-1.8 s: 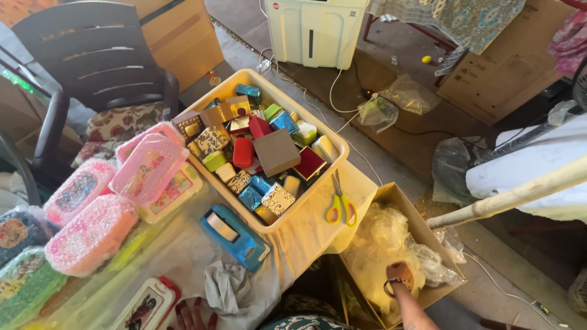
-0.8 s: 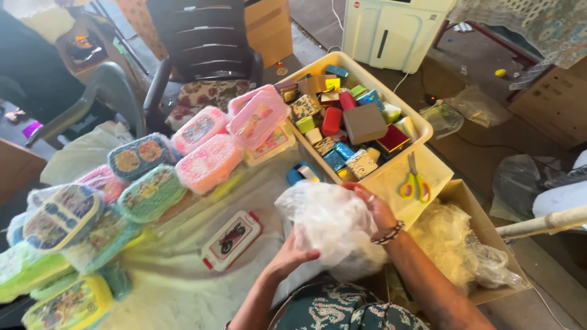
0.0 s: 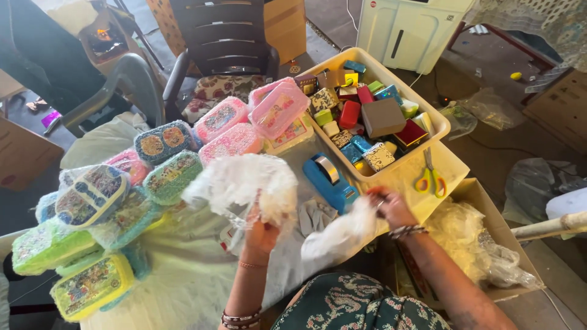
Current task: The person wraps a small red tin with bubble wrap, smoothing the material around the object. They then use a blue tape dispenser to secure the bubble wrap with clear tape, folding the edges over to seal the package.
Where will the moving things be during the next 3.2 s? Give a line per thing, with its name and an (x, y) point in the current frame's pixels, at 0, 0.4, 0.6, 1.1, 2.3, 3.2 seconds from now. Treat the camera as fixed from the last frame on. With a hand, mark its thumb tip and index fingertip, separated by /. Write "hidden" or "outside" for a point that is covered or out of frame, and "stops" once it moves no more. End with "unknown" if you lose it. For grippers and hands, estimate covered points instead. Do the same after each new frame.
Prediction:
crumpled bundle of bubble wrap: (252, 188) (307, 203) (301, 208) (323, 197) (424, 186) (300, 224)
left hand: (264, 202)/(270, 188) (310, 200)/(322, 194) (321, 207)/(321, 205) (338, 240)/(321, 206) (265, 224)/(263, 213) (311, 214)/(314, 205)
right hand: (365, 203)/(361, 199) (359, 198)/(353, 191) (352, 204)/(342, 193) (353, 199)/(347, 187) (343, 204)/(340, 195) (324, 247)/(317, 238)

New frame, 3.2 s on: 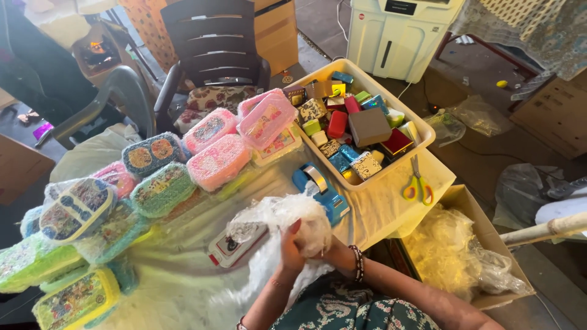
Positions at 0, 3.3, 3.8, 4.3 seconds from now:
left hand: (295, 223)/(298, 214) (319, 252)/(311, 232) (318, 253)/(310, 233) (287, 246)/(280, 242)

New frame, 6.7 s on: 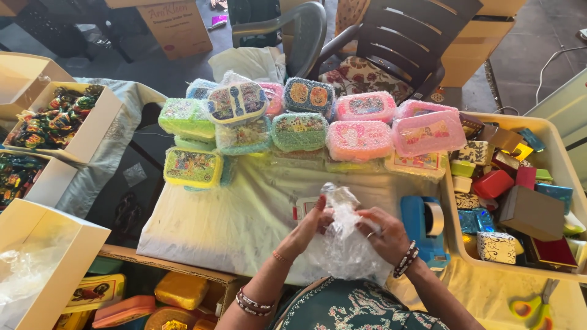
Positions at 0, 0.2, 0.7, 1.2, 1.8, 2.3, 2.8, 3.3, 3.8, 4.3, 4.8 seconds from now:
clear bubble wrap sheet: (347, 234) (342, 237) (340, 240) (320, 235) (339, 251) (406, 231) (388, 224) (375, 211) (368, 204) (394, 207) (404, 209)
left hand: (321, 199)/(335, 215) (332, 195)/(346, 206) (308, 182)/(321, 185) (211, 167)/(221, 158) (167, 164)/(172, 156) (155, 196)/(173, 204) (204, 186)/(184, 181) (342, 226)/(347, 213) (358, 218)/(361, 208) (370, 234)/(361, 227) (366, 262)/(357, 254)
right hand: (364, 222)/(359, 211) (356, 230)/(356, 221) (356, 227)/(358, 217) (368, 226)/(368, 216) (383, 241)/(385, 235) (459, 226)/(455, 226) (440, 214)/(430, 217) (426, 205)/(413, 209) (422, 195)/(411, 196) (440, 189)/(435, 192) (469, 180)/(458, 175)

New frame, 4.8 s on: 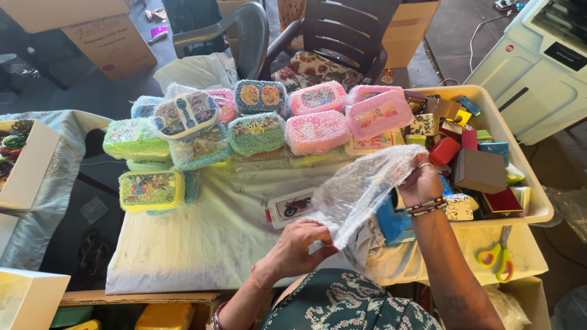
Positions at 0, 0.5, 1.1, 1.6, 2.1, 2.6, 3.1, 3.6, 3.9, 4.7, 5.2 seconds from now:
clear bubble wrap sheet: (362, 191) (350, 197) (286, 223) (309, 201) (317, 202) (325, 218) (316, 230) (327, 233) (325, 232) (327, 243) (323, 238)
left hand: (334, 249)/(324, 243) (338, 220)/(323, 178) (273, 192)/(278, 186) (303, 195)/(306, 186) (263, 188)/(271, 182) (307, 201)/(297, 169) (316, 197)/(313, 190) (335, 221)/(326, 208) (335, 217)/(331, 210) (345, 214)/(336, 205) (332, 201)/(327, 199)
right hand: (417, 152)/(406, 150) (378, 168)/(380, 164) (368, 191)/(365, 180) (333, 208)/(329, 185) (368, 186)/(362, 189) (363, 205)/(356, 199) (356, 223)/(353, 191) (350, 203)/(349, 196) (346, 210)/(348, 188) (351, 200)/(347, 201) (357, 221)/(340, 203)

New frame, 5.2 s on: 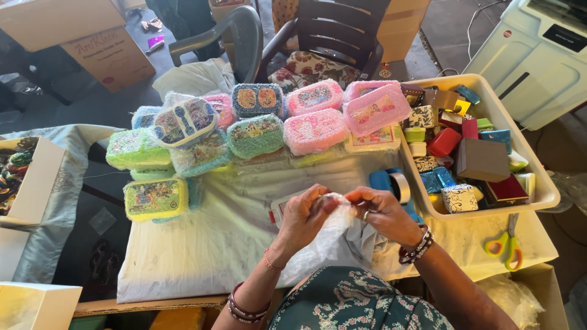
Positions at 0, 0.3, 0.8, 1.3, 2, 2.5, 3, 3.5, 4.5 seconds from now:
clear bubble wrap sheet: (326, 237) (316, 234) (332, 221) (325, 222) (331, 213) (242, 201) (248, 211) (303, 217) (252, 241)
grey cloth rag: (369, 241) (369, 241) (369, 241) (369, 241) (369, 241) (356, 233) (339, 251) stops
left hand: (332, 199)/(327, 198) (321, 195)/(316, 196) (291, 180)/(295, 182) (268, 177)/(268, 171) (308, 217)/(315, 211) (236, 198)/(223, 182) (256, 205)/(232, 191) (265, 200)/(274, 197) (283, 247)/(272, 219)
right hand: (359, 217)/(341, 201) (355, 209)/(354, 205) (381, 185)/(371, 178) (364, 203)/(359, 197) (371, 177)/(368, 171) (352, 243)/(348, 223) (350, 248)/(352, 219) (324, 213)/(318, 206) (286, 238)/(285, 234)

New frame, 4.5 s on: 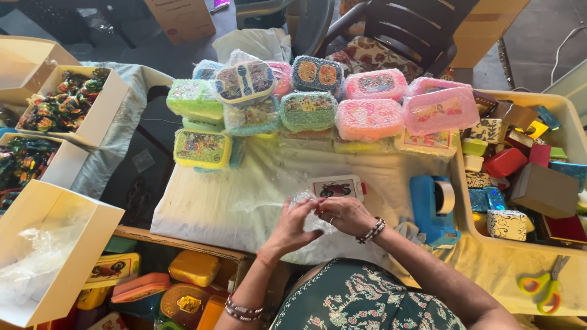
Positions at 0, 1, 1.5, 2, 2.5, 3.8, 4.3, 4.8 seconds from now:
red tin with white motorcycle-print lid: (337, 189) (337, 189) (337, 189) (337, 191) (383, 184) (384, 184) (380, 188) (388, 176)
clear bubble wrap sheet: (289, 213) (329, 189) (328, 195) (258, 210) (304, 184) (308, 204) (313, 210) (313, 210)
left hand: (317, 227)/(313, 197) (331, 173)/(322, 169) (327, 179)/(315, 173) (287, 174)/(278, 175) (326, 188)/(326, 184) (322, 230)/(318, 207) (323, 231)/(317, 206) (335, 230)/(333, 203)
right hand: (322, 218)/(322, 215) (349, 195)/(345, 189) (349, 192)/(348, 189) (333, 214)/(325, 187) (378, 202)/(380, 178) (369, 204)/(367, 196) (381, 197)/(394, 168) (395, 196)/(406, 174)

